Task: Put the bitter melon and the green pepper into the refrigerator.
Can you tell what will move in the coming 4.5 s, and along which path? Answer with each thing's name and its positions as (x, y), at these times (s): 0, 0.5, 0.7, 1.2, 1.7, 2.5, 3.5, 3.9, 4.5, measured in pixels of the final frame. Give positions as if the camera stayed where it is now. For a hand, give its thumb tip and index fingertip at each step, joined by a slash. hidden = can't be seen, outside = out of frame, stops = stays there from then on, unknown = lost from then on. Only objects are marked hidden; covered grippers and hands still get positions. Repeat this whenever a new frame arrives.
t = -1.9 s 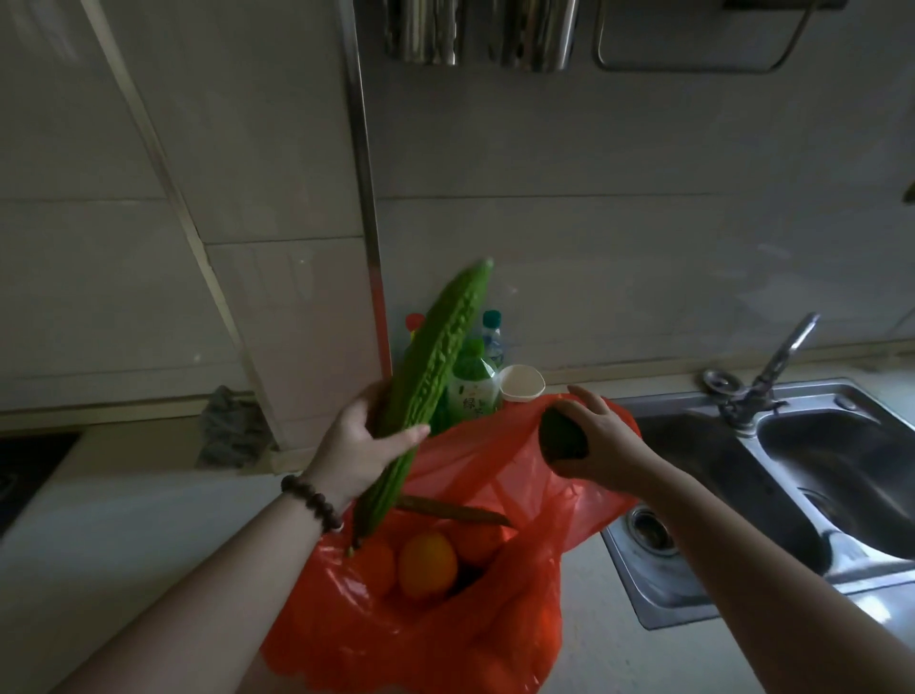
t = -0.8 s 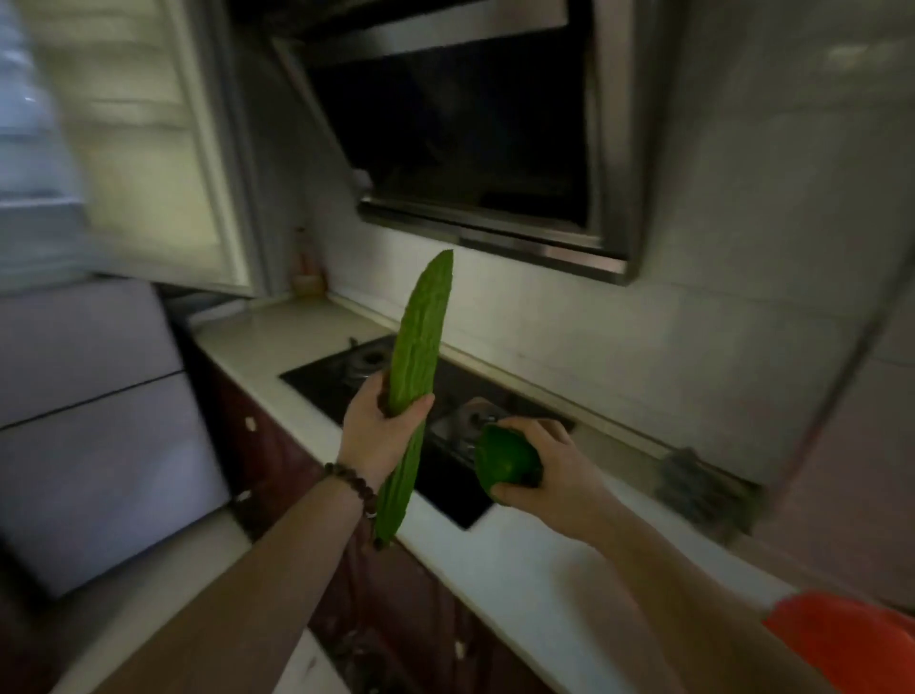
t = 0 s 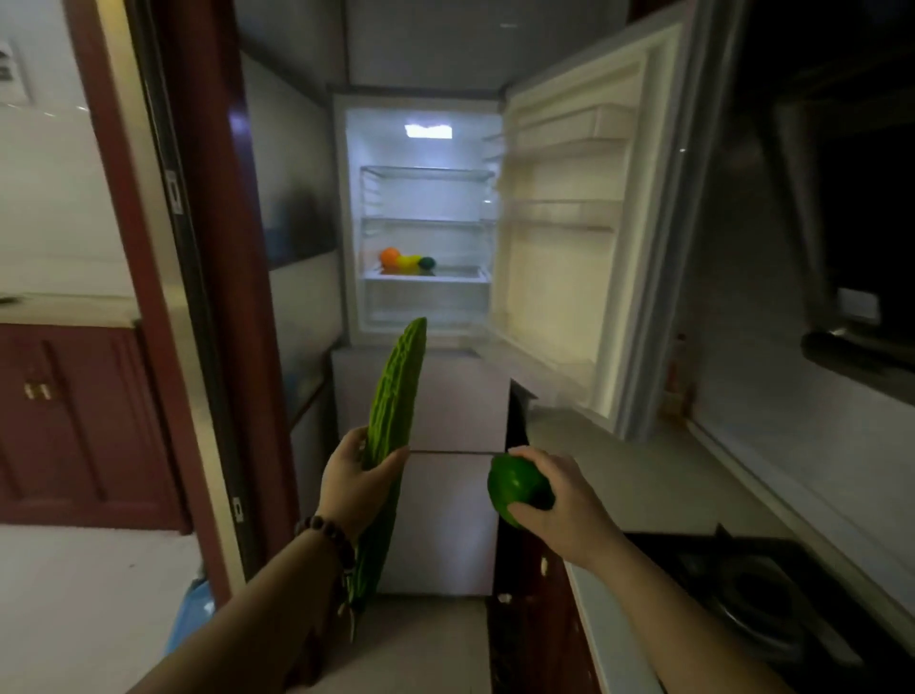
long green bitter melon: (386, 458) (352, 346) (350, 313) (384, 244) (422, 196) (431, 209) stops
green bell pepper: (518, 486) (432, 354) (425, 313) (443, 259) (452, 219) (466, 201) (470, 208) (467, 208) (459, 207)
left hand: (407, 448)/(390, 432) (365, 344)/(356, 334) (361, 307)/(353, 301) (393, 246)/(385, 234) (419, 202)/(419, 189) (432, 212)/(430, 203) (427, 213)/(422, 219) (426, 214)/(420, 224) (415, 236)/(409, 219)
right hand: (507, 504)/(509, 451) (420, 361)/(428, 335) (414, 319)/(422, 298) (434, 263)/(443, 245) (442, 225)/(456, 204) (456, 207)/(466, 185) (466, 205)/(471, 196) (463, 205)/(465, 189) (433, 212)/(437, 204)

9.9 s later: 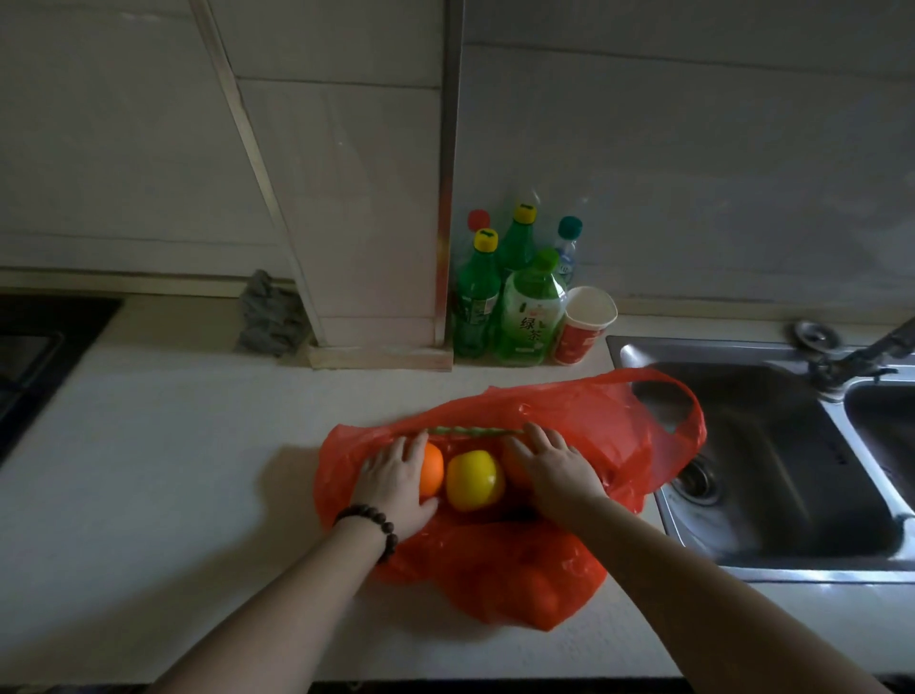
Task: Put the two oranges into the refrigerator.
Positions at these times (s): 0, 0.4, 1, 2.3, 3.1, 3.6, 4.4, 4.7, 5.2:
orange: (423, 469) (422, 421) outside hidden hidden hidden hidden hidden hidden
orange: (520, 462) (528, 435) (205, 550) hidden hidden hidden hidden hidden hidden
left hand: (441, 491)/(424, 423) (448, 440)/(411, 377) (88, 668)/outside unknown
right hand: (533, 476)/(504, 424) (521, 466)/(523, 391) (216, 601)/(154, 492) unknown

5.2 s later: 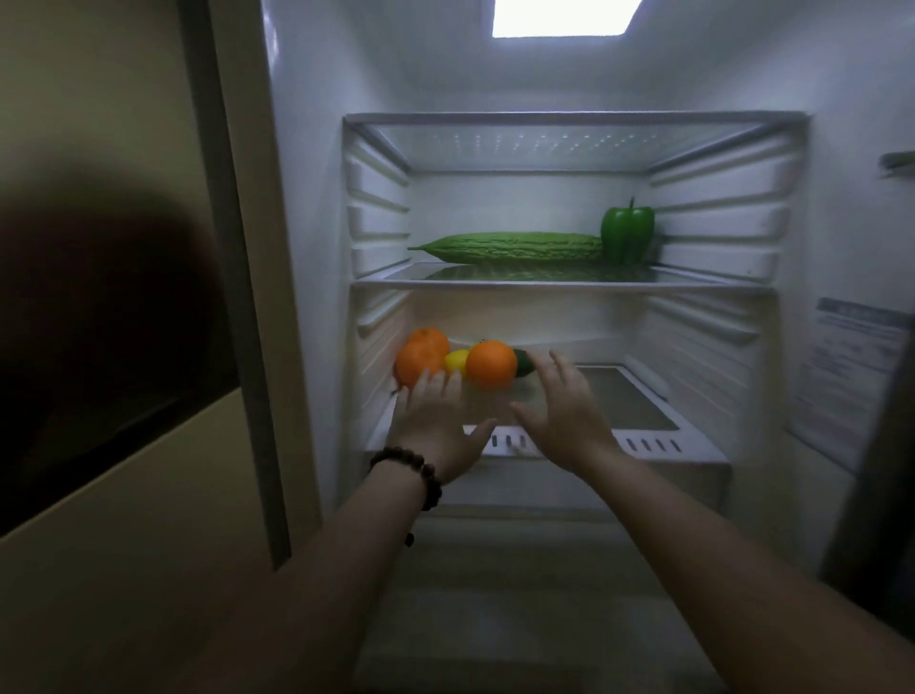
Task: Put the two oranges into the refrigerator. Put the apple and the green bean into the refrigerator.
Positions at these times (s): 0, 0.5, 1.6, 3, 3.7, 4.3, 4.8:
left hand: (493, 413)/(454, 362) outside/(553, 579) unknown
right hand: (511, 401)/(532, 350) outside/(638, 636) unknown

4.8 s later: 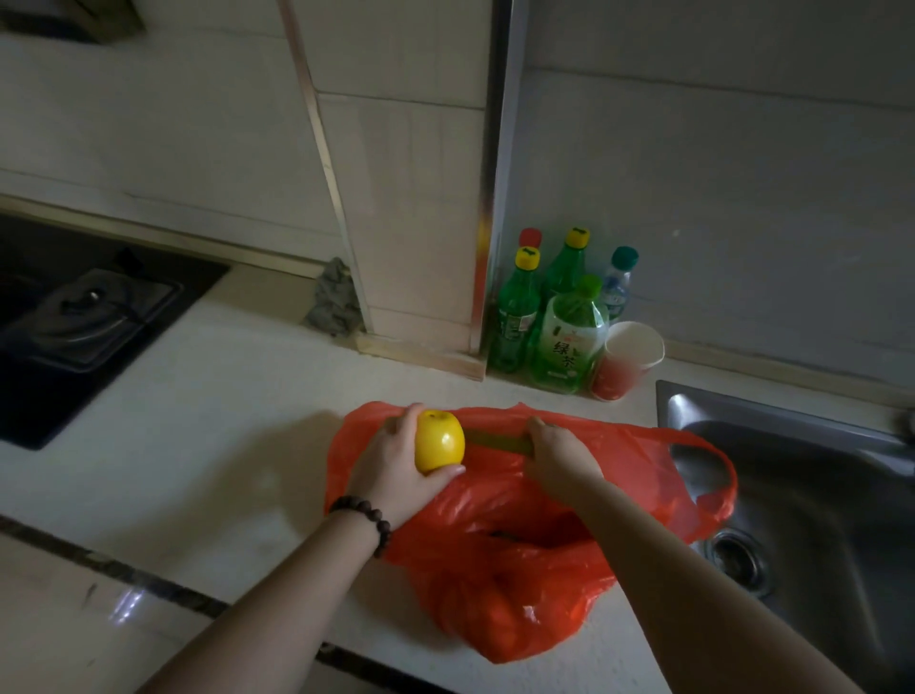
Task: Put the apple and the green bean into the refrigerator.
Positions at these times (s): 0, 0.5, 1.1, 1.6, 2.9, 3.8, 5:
yellow apple: (436, 441) (344, 388) outside outside hidden hidden outside
green bean pod: (503, 442) (482, 382) outside outside outside hidden hidden
left hand: (463, 465)/(424, 403) (376, 412)/(322, 346) outside outside unknown
right hand: (535, 447)/(526, 435) (515, 401)/(521, 380) outside outside outside unknown

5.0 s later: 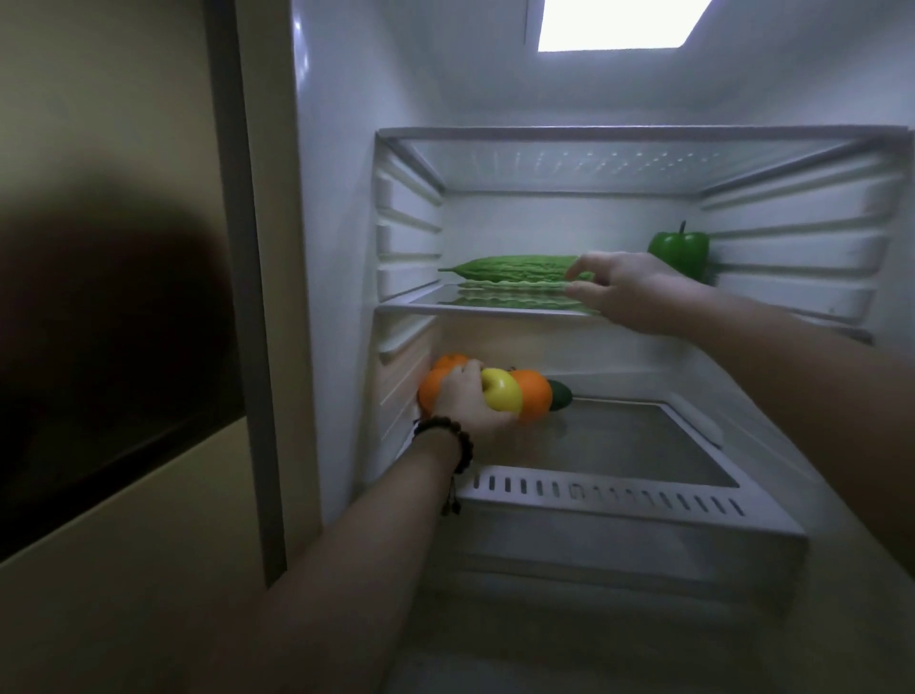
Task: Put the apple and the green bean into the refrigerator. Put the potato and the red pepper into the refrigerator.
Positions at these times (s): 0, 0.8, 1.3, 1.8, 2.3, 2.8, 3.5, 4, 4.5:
left hand: (511, 415)/(485, 371) (509, 404)/(484, 352) (500, 440)/(480, 381) outside unknown
right hand: (559, 283)/(560, 278) (568, 276)/(573, 295) (594, 285)/(589, 296) outside unknown

